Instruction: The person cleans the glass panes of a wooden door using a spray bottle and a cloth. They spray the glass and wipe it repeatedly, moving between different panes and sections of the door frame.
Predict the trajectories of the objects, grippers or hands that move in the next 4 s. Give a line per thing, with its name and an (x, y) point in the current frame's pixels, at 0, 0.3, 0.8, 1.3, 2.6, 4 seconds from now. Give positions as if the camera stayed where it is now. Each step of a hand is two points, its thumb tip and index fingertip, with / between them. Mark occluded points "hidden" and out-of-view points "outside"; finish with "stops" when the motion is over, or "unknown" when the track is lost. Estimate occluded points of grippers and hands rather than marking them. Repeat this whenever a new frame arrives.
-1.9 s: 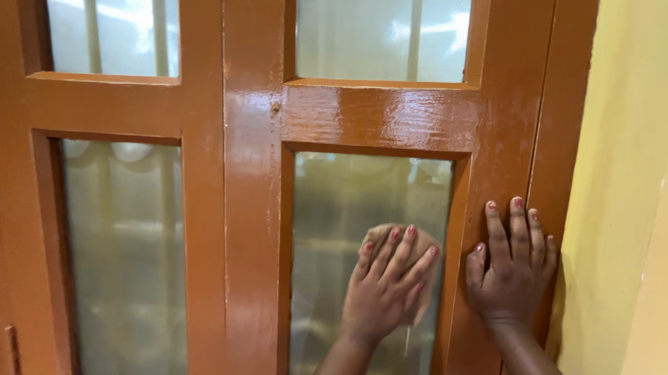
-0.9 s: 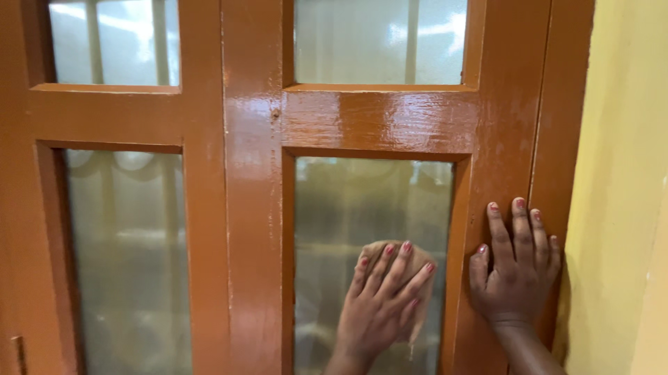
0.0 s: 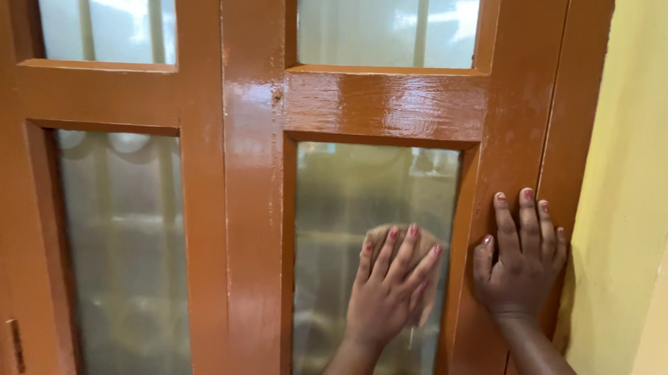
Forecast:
beige cleaning cloth: (401, 269) (334, 275) (409, 210) (348, 252) (387, 287) (337, 251)
left hand: (424, 281)/(436, 246) (359, 283)/(367, 249) (435, 214)/(436, 177) (372, 259)/(383, 226) (272, 243)/(258, 205) (274, 251)/(261, 216)
right hand: (489, 239)/(500, 198) (488, 239)/(499, 199) (488, 239)/(500, 197) (487, 239)/(499, 198) (361, 307)/(352, 271) (312, 262)/(317, 223)

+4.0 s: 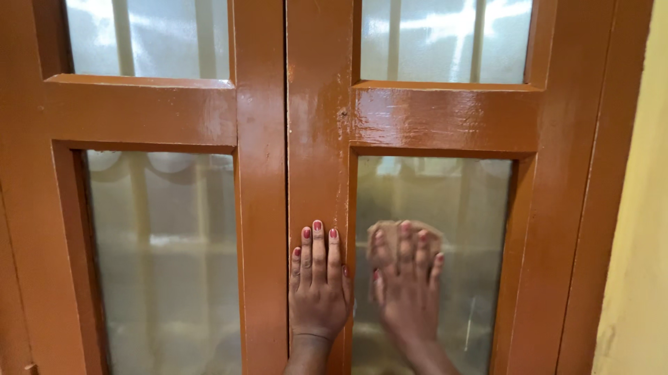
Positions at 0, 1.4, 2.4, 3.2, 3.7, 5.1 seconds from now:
beige cleaning cloth: (404, 260) (466, 311) (466, 284) (464, 347) (405, 231) (450, 345)
left hand: (342, 266)/(329, 231) (341, 276)/(336, 242) stops
right hand: (376, 273)/(382, 235) (442, 326)/(453, 287) (445, 304)/(444, 263) (440, 353)/(450, 320) (383, 245)/(380, 210) (429, 356)/(425, 330)

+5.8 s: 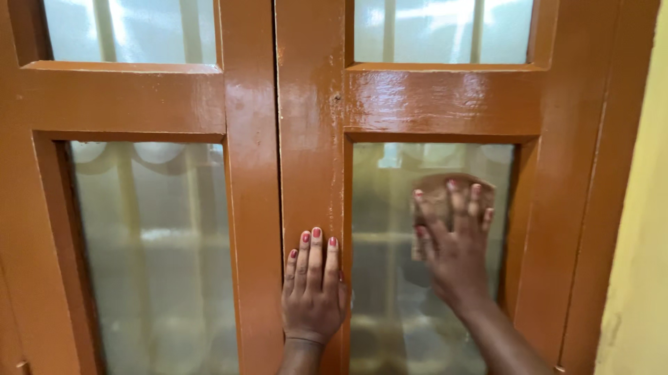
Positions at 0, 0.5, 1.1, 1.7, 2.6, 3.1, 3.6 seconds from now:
beige cleaning cloth: (453, 213) (393, 344) (442, 358) outside outside outside (476, 258)
left hand: (335, 270)/(330, 238) (334, 271)/(330, 240) (334, 303)/(327, 273) stops
right hand: (420, 231)/(417, 201) (375, 365)/(360, 343) (414, 334)/(405, 306) outside outside outside (466, 289)/(450, 257)

